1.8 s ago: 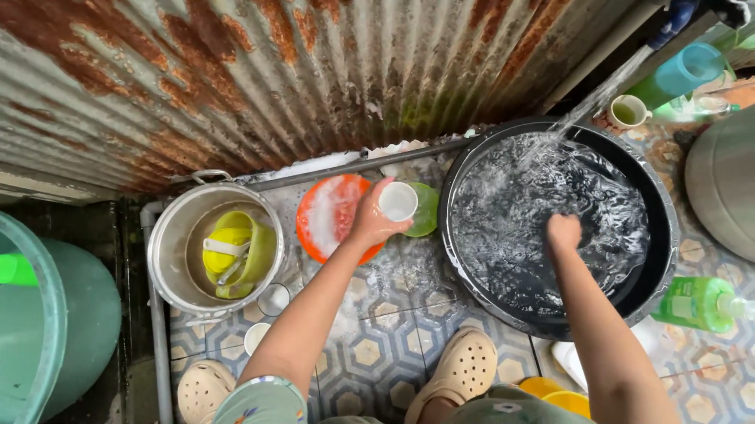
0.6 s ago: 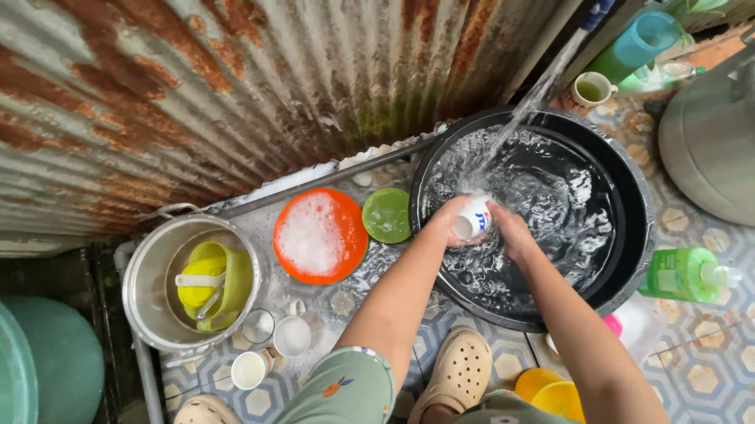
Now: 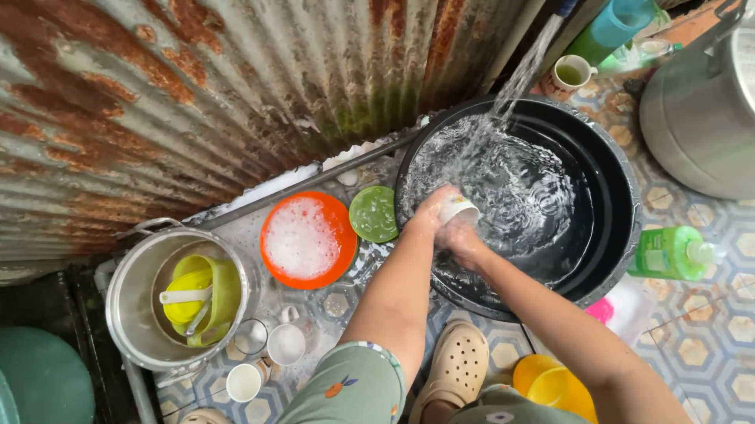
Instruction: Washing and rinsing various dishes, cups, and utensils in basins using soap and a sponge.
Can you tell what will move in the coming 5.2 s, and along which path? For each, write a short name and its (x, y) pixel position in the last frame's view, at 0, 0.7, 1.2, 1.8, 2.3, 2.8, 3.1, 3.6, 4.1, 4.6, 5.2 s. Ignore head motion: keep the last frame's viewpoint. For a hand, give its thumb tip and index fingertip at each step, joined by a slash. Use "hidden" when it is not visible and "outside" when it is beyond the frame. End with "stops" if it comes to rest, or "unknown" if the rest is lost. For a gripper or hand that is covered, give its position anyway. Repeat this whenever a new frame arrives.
white mug with blue lettering: (457, 212) (458, 199) (453, 205) (456, 206) (462, 199) (453, 208) (454, 203) (456, 197) (450, 205) (456, 198) (456, 182)
left hand: (457, 185)/(465, 195) (451, 185)/(457, 188) (445, 184)/(454, 189) (444, 178)/(456, 188) (450, 179)/(457, 190) (442, 181)/(454, 188) (444, 183)/(451, 190) (445, 179)/(458, 185) (438, 181)/(449, 190) (446, 179)/(453, 186) (448, 185)/(465, 178)
right hand: (440, 234)/(435, 220) (438, 224)/(446, 203) (444, 234)/(435, 207) (455, 229)/(443, 213) (451, 219)/(447, 211) (456, 237)/(439, 217) (433, 221)/(430, 209) (446, 212)/(441, 204) (445, 240)/(431, 215) (449, 221)/(442, 210) (465, 208)/(460, 198)

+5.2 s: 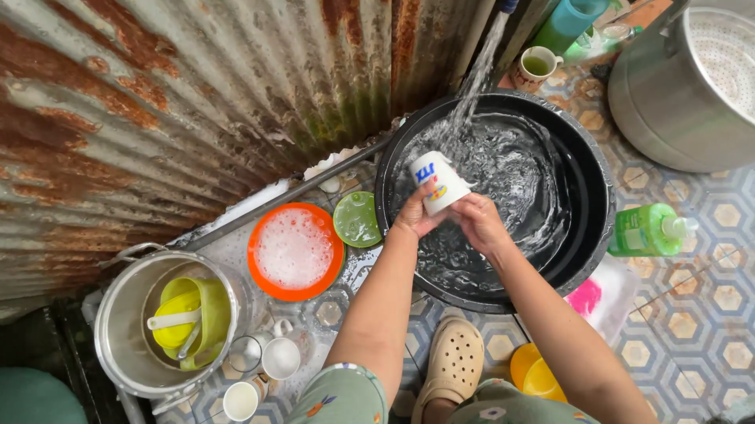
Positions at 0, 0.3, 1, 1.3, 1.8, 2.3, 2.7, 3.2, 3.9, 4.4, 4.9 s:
white mug with blue lettering: (440, 183) (443, 191) (455, 192) (452, 193) (445, 195) (447, 195) (441, 209) (445, 192) (444, 188) (394, 188) outside
left hand: (432, 187)/(450, 177) (439, 181)/(445, 183) (443, 192)/(460, 170) (438, 180)/(450, 178) (428, 181)/(437, 182) (436, 179)/(447, 173) (428, 187)/(440, 197) (424, 178)/(442, 172) (437, 188)/(439, 183) (400, 199)/(364, 161) (44, 333)/outside
right hand: (452, 208)/(446, 198) (453, 207)/(453, 205) (458, 194)/(447, 191) (449, 205)/(444, 208) (456, 208)/(449, 206) (461, 201)/(453, 196) (451, 216)/(446, 217) (455, 201)/(445, 198) (452, 202)/(448, 193) (401, 178)/(390, 176) (130, 270)/(119, 271)

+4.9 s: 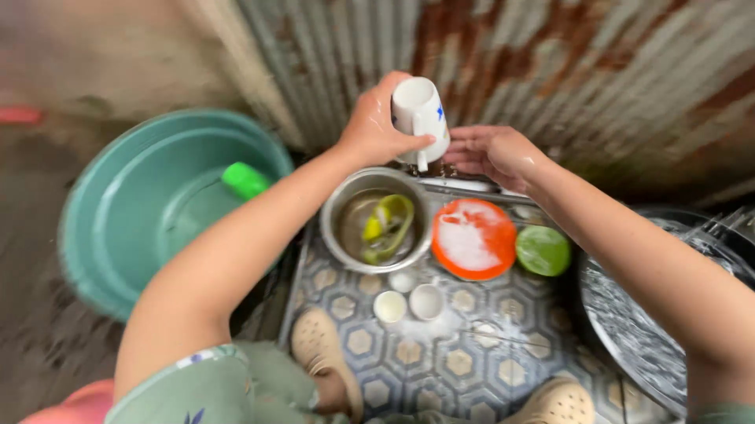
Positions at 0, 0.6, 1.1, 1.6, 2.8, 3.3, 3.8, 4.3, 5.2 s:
white mug with blue lettering: (420, 120) (218, 178) (239, 165) (216, 178) stops
white mug with pink print: (427, 302) (427, 302) (427, 302) (427, 302) (521, 260) (512, 234) (516, 237) (530, 233) (604, 283)
left hand: (435, 138)/(417, 85) (237, 188)/(199, 160) (251, 178)/(214, 147) (352, 182)/(353, 157) (507, 278)/(533, 248) (499, 220)/(503, 217) (492, 212)/(508, 222) (527, 253)/(527, 215) (601, 250)/(603, 276)
right hand: (465, 141)/(445, 138) (280, 186)/(279, 185) (282, 177)/(281, 168) (385, 145)/(375, 140) (603, 265)/(574, 260) (641, 285)/(642, 289) (588, 238)/(563, 234) (594, 262)/(568, 256) (618, 262)/(598, 266)

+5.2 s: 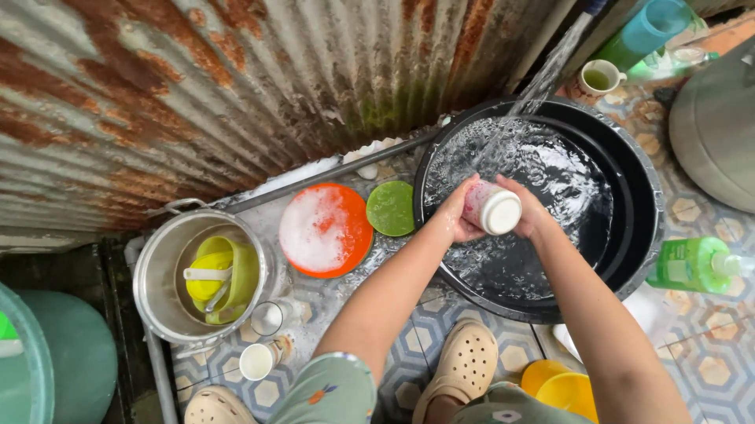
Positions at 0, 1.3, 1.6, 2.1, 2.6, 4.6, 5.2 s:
white mug with pink print: (492, 207) (480, 206) (481, 206) (483, 200) (477, 199) stops
left hand: (476, 174)/(493, 196) (472, 179)/(484, 187) (471, 176)/(483, 183) (461, 177)/(480, 186) (468, 179)/(482, 183) (460, 175)/(479, 179) (459, 174)/(474, 175)
right hand: (499, 175)/(485, 186) (460, 225)/(454, 209) (473, 234)/(476, 219) (474, 231)/(470, 204) (475, 211)/(466, 191) (468, 232)/(461, 211) (472, 237)/(460, 211)

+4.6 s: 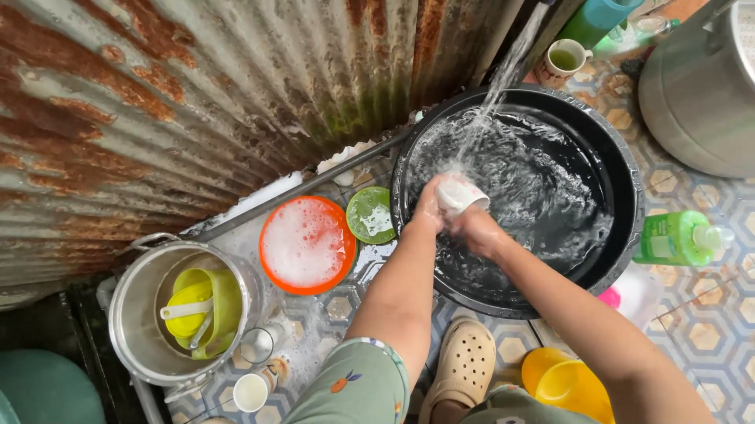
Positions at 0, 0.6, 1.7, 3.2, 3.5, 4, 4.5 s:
white mug with pink print: (461, 198) (458, 198) (457, 205) (467, 198) (467, 189) (459, 202) (481, 202)
left hand: (440, 172)/(460, 175) (438, 172)/(455, 171) (445, 178)/(458, 184) (443, 190)/(467, 163) (451, 186)/(460, 173) (451, 186)/(458, 183) (460, 191)/(467, 169)
right hand: (454, 230)/(445, 209) (459, 234)/(444, 209) (458, 236)/(449, 222) (472, 198)/(455, 196) (459, 206)/(452, 208) (461, 217)/(452, 213) (478, 201)/(470, 193)

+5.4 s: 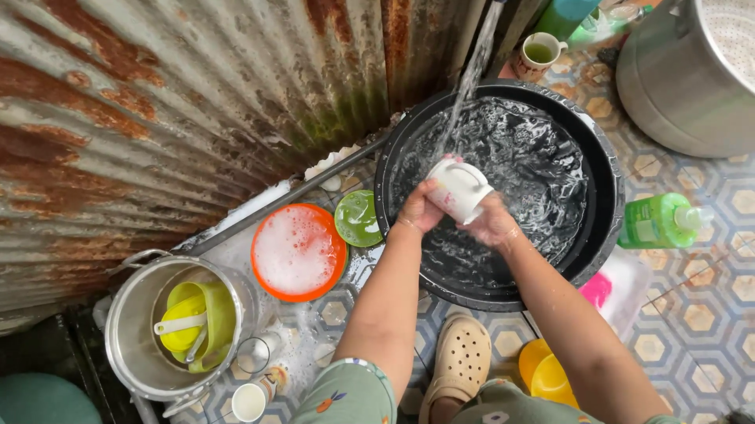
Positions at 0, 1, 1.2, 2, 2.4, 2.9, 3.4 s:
white mug with pink print: (458, 191) (453, 192) (448, 195) (459, 188) (452, 186) (464, 190) (350, 180)
left hand: (432, 182)/(453, 158) (424, 171)/(436, 169) (429, 169)/(442, 171) (443, 183)/(448, 164) (441, 177)/(440, 174) (461, 188)/(437, 172) (365, 191)/(321, 143)
right hand: (477, 193)/(463, 184) (453, 200)/(456, 183) (460, 197)/(458, 173) (477, 191)/(466, 184) (467, 196)/(459, 194) (464, 194)/(458, 186) (404, 174)/(389, 176)

